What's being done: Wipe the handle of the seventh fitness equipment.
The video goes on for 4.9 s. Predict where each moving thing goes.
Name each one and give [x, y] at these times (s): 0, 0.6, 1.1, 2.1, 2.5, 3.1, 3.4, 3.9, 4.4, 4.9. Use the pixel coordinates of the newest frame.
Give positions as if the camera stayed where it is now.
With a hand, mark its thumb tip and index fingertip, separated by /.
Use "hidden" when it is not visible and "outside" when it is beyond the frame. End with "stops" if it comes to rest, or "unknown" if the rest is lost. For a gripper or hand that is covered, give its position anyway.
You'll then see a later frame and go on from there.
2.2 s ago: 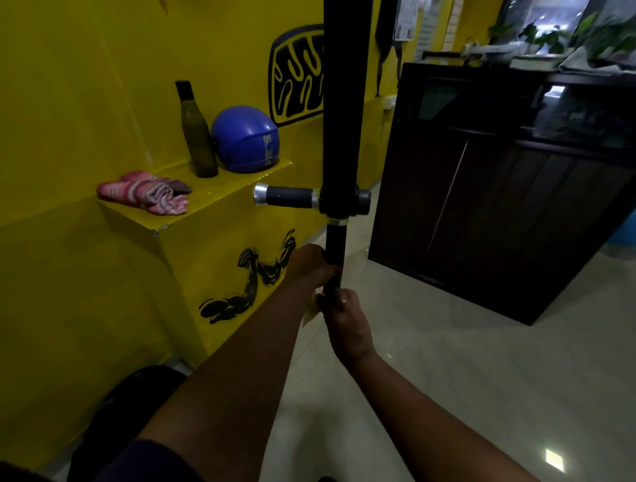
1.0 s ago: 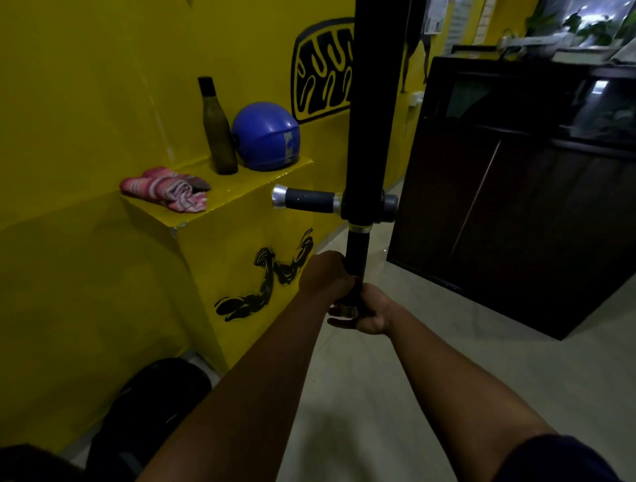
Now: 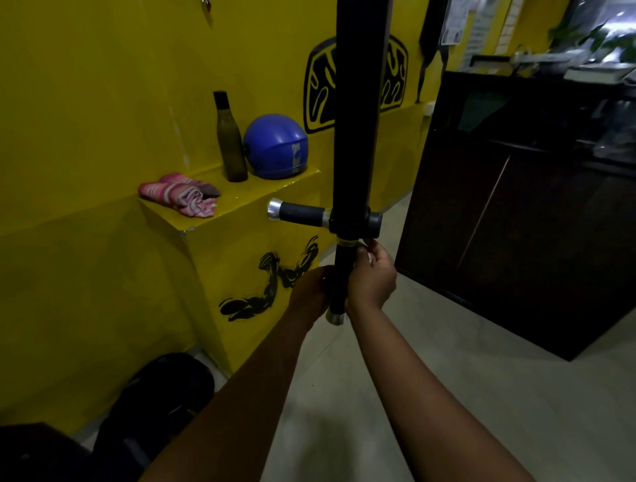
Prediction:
white wet wipe: [364, 252] hidden hidden hidden hidden [272, 197] [276, 196] [280, 195] stops
left hand: [332, 273]/[332, 269] [333, 278]/[338, 273] [316, 242]/[322, 242] [272, 207]/[277, 196] [273, 207]/[276, 197] [261, 220]/[271, 204] [275, 221]/[275, 204] [276, 215]/[279, 196] [270, 214]/[280, 197] [275, 204]/[280, 197]
right hand: [366, 248]/[367, 238] [352, 262]/[360, 254] [330, 253]/[329, 250] [301, 225]/[298, 206] [282, 216]/[276, 201] [275, 203]/[280, 197] [289, 203]/[292, 225] [300, 211]/[303, 213] [283, 215]/[281, 202] [298, 237]/[298, 236]

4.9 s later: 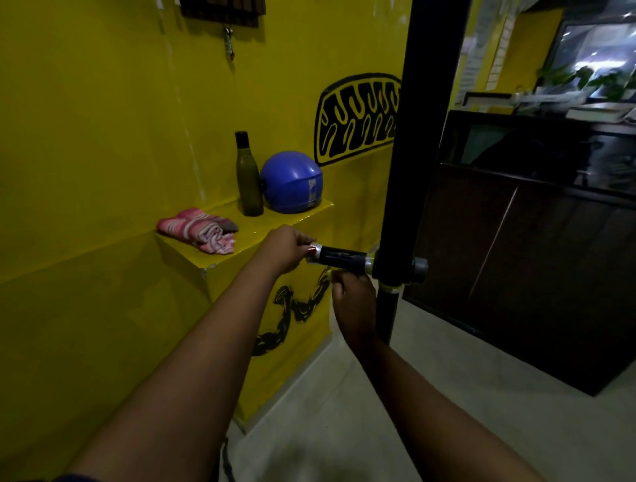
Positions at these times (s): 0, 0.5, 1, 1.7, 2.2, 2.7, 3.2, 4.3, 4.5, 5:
white wet wipe: [319, 239] [317, 242] [332, 239] [359, 233] [363, 239] [367, 245] [336, 236] [351, 255] hidden hidden
left hand: [310, 247]/[314, 239] [305, 250]/[310, 239] [305, 250]/[312, 237] [299, 252]/[309, 237] [304, 252]/[313, 238] [303, 249]/[313, 240] [304, 247]/[309, 238] [304, 249]/[313, 241] [307, 248]/[310, 240] [310, 249]/[307, 253]
right hand: [331, 279]/[330, 277] [318, 276]/[312, 271] [345, 276]/[337, 272] [362, 246]/[365, 238] [343, 253]/[345, 251] [354, 278]/[358, 256] [325, 255]/[321, 243] [358, 269]/[360, 255] [325, 253]/[328, 243] [324, 247]/[332, 256]

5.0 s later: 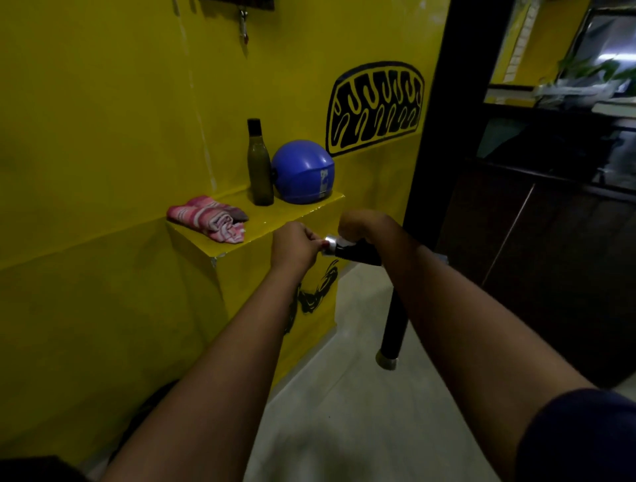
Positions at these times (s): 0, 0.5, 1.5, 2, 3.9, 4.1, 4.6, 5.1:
white wet wipe: hidden hidden [346, 255] [351, 270] [345, 250] [327, 255] [313, 252] [328, 255]
left hand: [324, 242]/[322, 246] [325, 243]/[321, 232] [316, 248]/[329, 230] [320, 245]/[331, 232] [317, 281]/[326, 258] [315, 283]/[318, 259] [311, 279]/[321, 257] [321, 275]/[325, 251]
right hand: [339, 240]/[347, 250] [348, 244]/[353, 242] [352, 262]/[351, 254] [341, 277]/[338, 275] [320, 250]/[316, 250] [315, 245]/[319, 247] [332, 256]/[334, 252] [354, 253]/[356, 242]

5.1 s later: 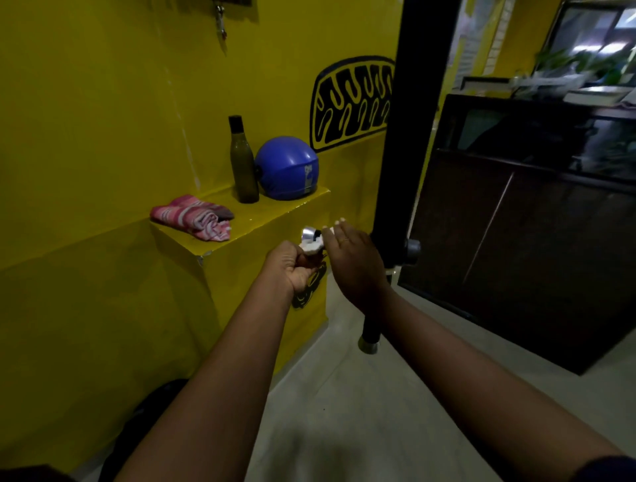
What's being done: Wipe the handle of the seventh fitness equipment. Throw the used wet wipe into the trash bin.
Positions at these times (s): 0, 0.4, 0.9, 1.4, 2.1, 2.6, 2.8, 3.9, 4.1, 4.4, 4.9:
white wet wipe: [312, 246] [318, 254] hidden hidden [319, 271] [297, 385] outside hidden hidden hidden hidden
left hand: [305, 266]/[309, 244] [307, 258]/[312, 236] [307, 254]/[313, 239] [307, 255]/[312, 240] [315, 270]/[314, 256] [289, 390]/[275, 370] outside unknown
right hand: [336, 243]/[339, 234] [337, 245]/[343, 239] [351, 256]/[356, 250] [340, 250]/[343, 247] [322, 265]/[326, 252] [305, 380]/[291, 368] outside unknown

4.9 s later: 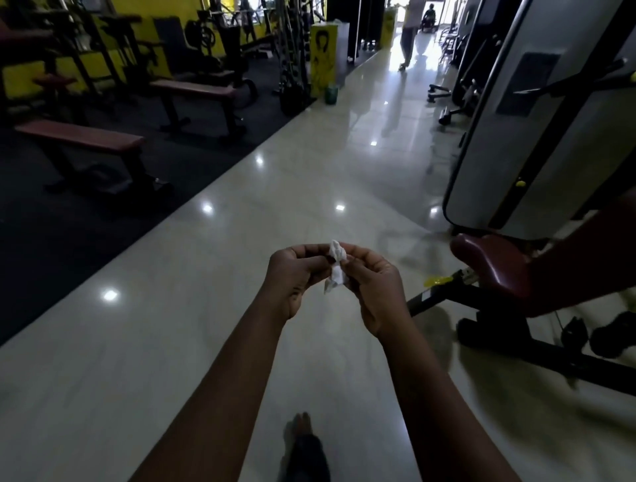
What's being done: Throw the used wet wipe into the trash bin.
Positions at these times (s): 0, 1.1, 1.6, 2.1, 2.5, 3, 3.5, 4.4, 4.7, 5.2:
white wet wipe: [336, 265] [322, 85] [318, 72] [320, 61] [316, 50] [311, 43] [319, 40] [332, 40] [332, 45] [332, 57]
left hand: [328, 259]/[333, 246] [320, 85]/[321, 85] [317, 70]/[317, 70] [320, 61]/[320, 62] [316, 49]/[315, 50] [310, 41]/[310, 41] [319, 40]/[319, 41] [331, 40]/[331, 39] [332, 45]/[332, 45] [331, 56]/[331, 57]
right hand: [342, 255]/[335, 246] [324, 83]/[323, 82] [319, 70]/[318, 70] [322, 60]/[321, 60] [317, 49]/[317, 50] [311, 42]/[311, 43] [320, 39]/[320, 40] [332, 40]/[332, 38] [333, 45]/[333, 45] [333, 58]/[332, 57]

